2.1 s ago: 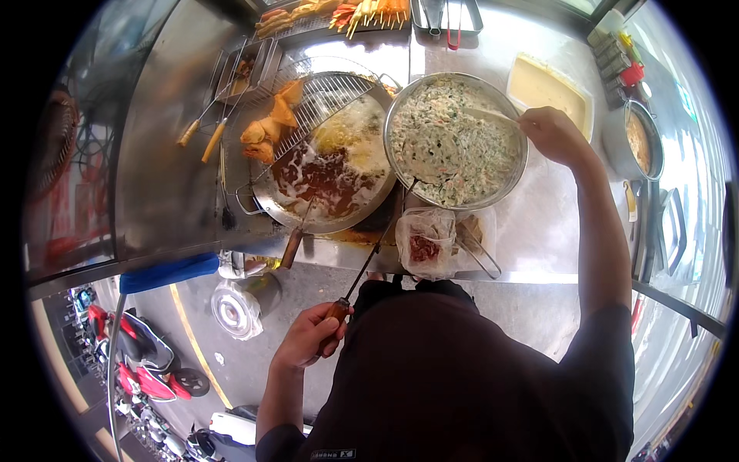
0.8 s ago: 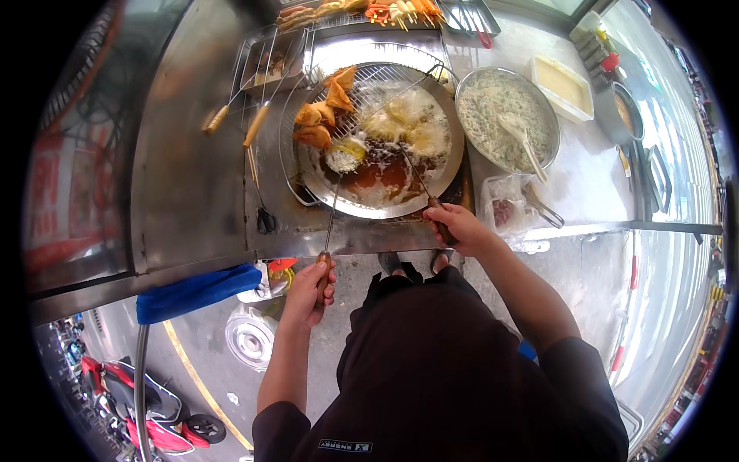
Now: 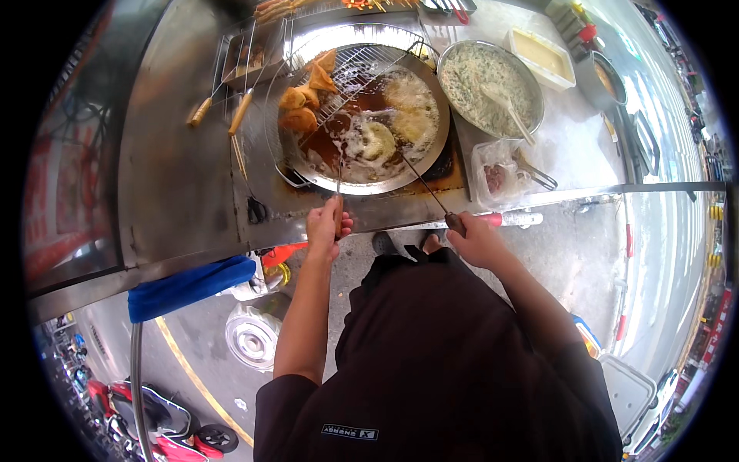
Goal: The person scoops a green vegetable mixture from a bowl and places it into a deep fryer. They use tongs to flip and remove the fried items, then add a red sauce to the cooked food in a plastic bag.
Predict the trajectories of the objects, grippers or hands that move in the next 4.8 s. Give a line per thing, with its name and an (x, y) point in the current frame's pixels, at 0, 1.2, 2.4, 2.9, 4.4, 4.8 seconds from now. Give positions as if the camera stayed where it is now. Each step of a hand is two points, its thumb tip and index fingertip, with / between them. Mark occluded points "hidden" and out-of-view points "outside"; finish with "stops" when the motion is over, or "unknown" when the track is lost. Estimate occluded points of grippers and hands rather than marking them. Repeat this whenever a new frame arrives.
long ladle with dark wooden handle: (427, 188) (421, 182) (361, 155) (428, 137) (498, 136) (487, 138)
white plastic rice paddle: (506, 106) (506, 106) (501, 101) (494, 112) (505, 82) (507, 84)
left hand: (332, 197)/(336, 208) (381, 226)/(381, 229) (368, 251)/(364, 250) (426, 241)/(420, 240) (475, 217)/(480, 223) (470, 222)/(474, 227)
right hand: (452, 231)/(461, 225) (471, 252)/(474, 230) (524, 136)/(521, 118) (521, 130)/(517, 126) (533, 125)/(527, 107) (535, 109)/(525, 111)

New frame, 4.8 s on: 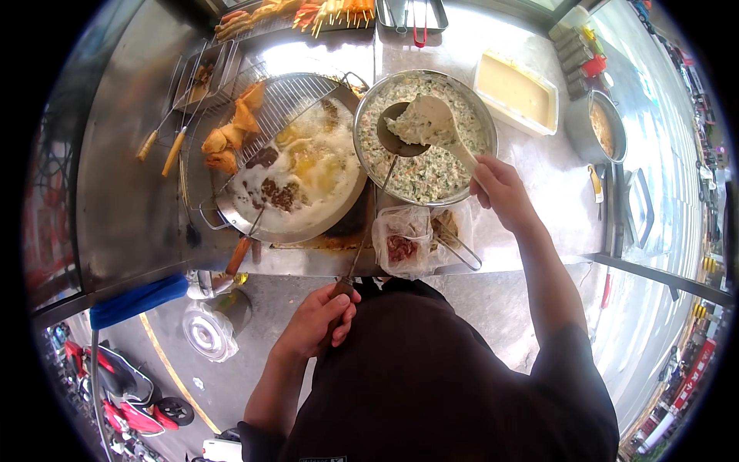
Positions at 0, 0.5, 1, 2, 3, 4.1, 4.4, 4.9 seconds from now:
long ladle with dark wooden handle: (372, 216) (368, 221) (365, 227) (356, 226) (367, 208) (243, 264) (222, 253) (227, 246)
white plastic rice paddle: (445, 131) (464, 135) (445, 100) (441, 130) (454, 159) (460, 144) stops
long red-handled tongs: (420, 22) (420, 22) (420, 22) (420, 22) (420, 22) (430, 14) (395, 79) (343, 157)
left hand: (348, 297)/(356, 301) (343, 309)/(349, 309) (334, 318)/(340, 318) (322, 321)/(328, 321) (339, 302)/(344, 302) (244, 368)/(262, 363) (209, 338)/(227, 336) (203, 325)/(217, 325)
right hand: (477, 165)/(465, 165) (493, 167)/(488, 179) (470, 119)/(471, 131) (483, 159)/(473, 162) (494, 172)/(490, 175) (438, 38)/(446, 43) (416, 142)/(417, 134) (370, 190)/(386, 197)

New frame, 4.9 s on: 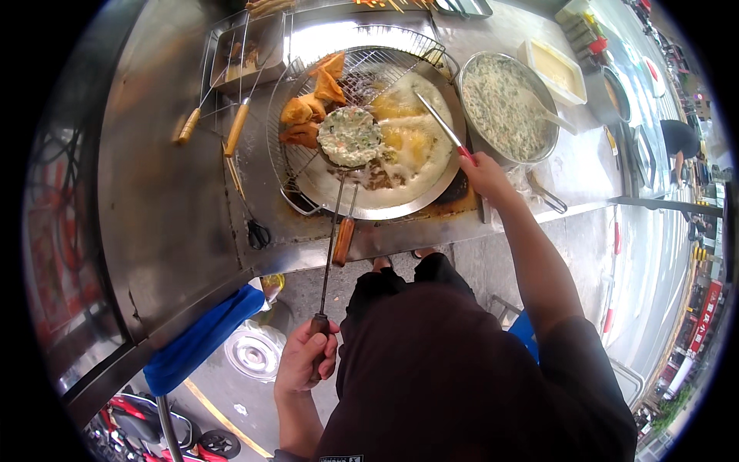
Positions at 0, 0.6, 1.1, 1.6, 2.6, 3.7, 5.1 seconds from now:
long ladle with dark wooden handle: (334, 231) (315, 234) (293, 246) (289, 245) (308, 234) (344, 218) (452, 228)
long red-handled tongs: (445, 127) (409, 128) (379, 155) (372, 163) (464, 123) (499, 48) hidden
round fried fritter: hidden hidden hidden hidden (394, 83) (392, 47) (392, 47)
left hand: (320, 335)/(334, 330) (303, 337)/(317, 331) (292, 349)/(306, 340) (288, 353)/(303, 343) (305, 336)/(318, 329) (341, 326)/(350, 320) (436, 330)/(434, 325)
right hand: (462, 158)/(469, 165) (430, 161)/(434, 172) (398, 184)/(397, 194) (387, 194)/(385, 203) (506, 167)/(510, 154) (529, 93)/(530, 95) (550, 222)/(555, 216)

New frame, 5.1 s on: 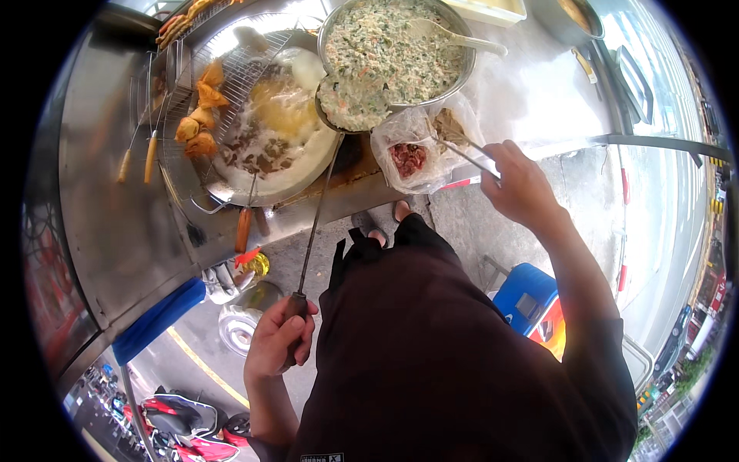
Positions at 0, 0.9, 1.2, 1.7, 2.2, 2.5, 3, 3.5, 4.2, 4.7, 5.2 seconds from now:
long ladle with dark wooden handle: (322, 202) (315, 225) (322, 227) (322, 233) (318, 234) (324, 234) (319, 234) (322, 233) (324, 235) stops
small steel tongs: (468, 157) (440, 175) (454, 171) (405, 154) (421, 159) (431, 175) (431, 177) (426, 170) (456, 178) (469, 178) (395, 169)
right hand: (484, 171)/(492, 163) (466, 179)/(479, 182) (489, 179)/(500, 183) (439, 167)/(450, 161) (442, 166)/(452, 165) (461, 180)/(472, 180) (452, 181)/(464, 174) (445, 172)/(454, 168) (491, 184)/(498, 186) (503, 185)/(506, 185) (447, 173)/(455, 172)

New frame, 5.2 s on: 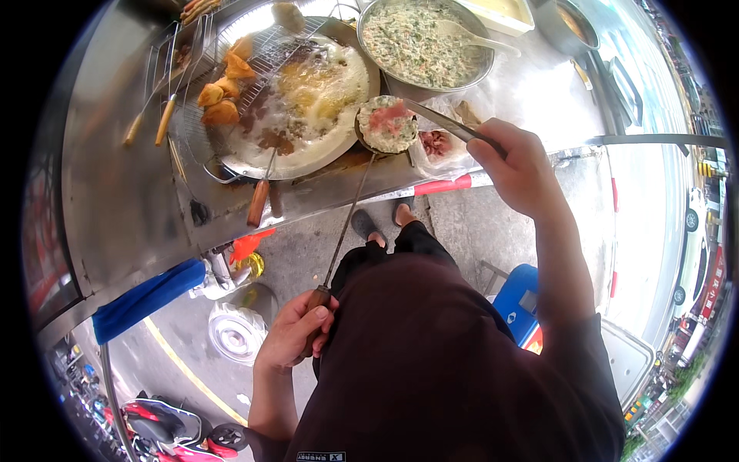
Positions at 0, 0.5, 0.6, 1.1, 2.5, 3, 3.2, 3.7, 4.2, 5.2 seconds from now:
long ladle with dark wooden handle: (351, 213) (338, 206) (341, 207) (339, 207) (358, 208) (378, 197) (384, 193) (383, 196) (380, 200) (367, 197)
small steel tongs: (448, 124) (475, 155) (471, 155) (450, 158) (499, 129) (494, 121) (480, 118) (487, 123) (509, 127) (479, 121)
left hand: (325, 307)/(335, 307) (314, 307)/(325, 304) (314, 306)/(325, 303) (313, 309)/(323, 306) (323, 309)/(332, 308) (347, 302)/(355, 301) (355, 296)/(362, 295) (352, 296)/(359, 297) (348, 298)/(355, 297) (332, 301)/(339, 299)
right hand: (479, 146)/(484, 148) (498, 172)/(507, 174) (487, 171)/(498, 171) (462, 166)/(468, 163) (504, 149)/(512, 150) (498, 138)/(504, 140) (481, 135)/(489, 136) (491, 140)/(498, 141) (512, 147)/(516, 150) (485, 137)/(494, 138)

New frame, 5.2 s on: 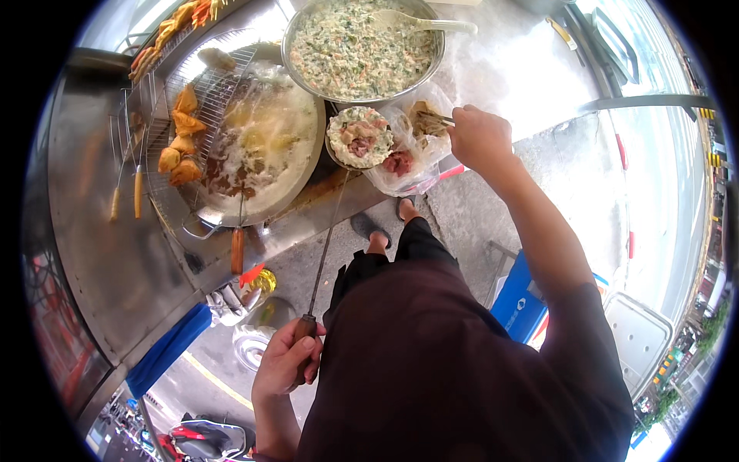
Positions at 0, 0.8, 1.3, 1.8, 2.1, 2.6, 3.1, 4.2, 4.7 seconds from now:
long ladle with dark wooden handle: (330, 231) (341, 230) (338, 238) (321, 206) (312, 188) (312, 178) (311, 184) (366, 131) (356, 134)
white plastic rice paddle: (416, 23) (416, 23) (416, 23) (416, 23) (407, 29) (392, 59) (387, 77) (388, 44) (381, 18)
small steel tongs: (439, 119) (418, 147) (394, 138) (444, 119) (451, 133) stops
left hand: (312, 339)/(321, 333) (321, 334)/(332, 329) (322, 339)/(334, 333) (308, 324)/(320, 317) (311, 312)/(325, 303) (339, 299)/(354, 288) (347, 305)/(358, 293) (372, 255)/(391, 247) (370, 266)/(384, 257)
right hand: (454, 131)/(465, 129) (449, 162)/(456, 158) (428, 155)/(436, 143) (450, 119)/(468, 109) (439, 41)/(445, 31) (449, 79)/(440, 72) (421, 89)/(418, 96) (446, 72)/(426, 54) (442, 54)/(425, 35)

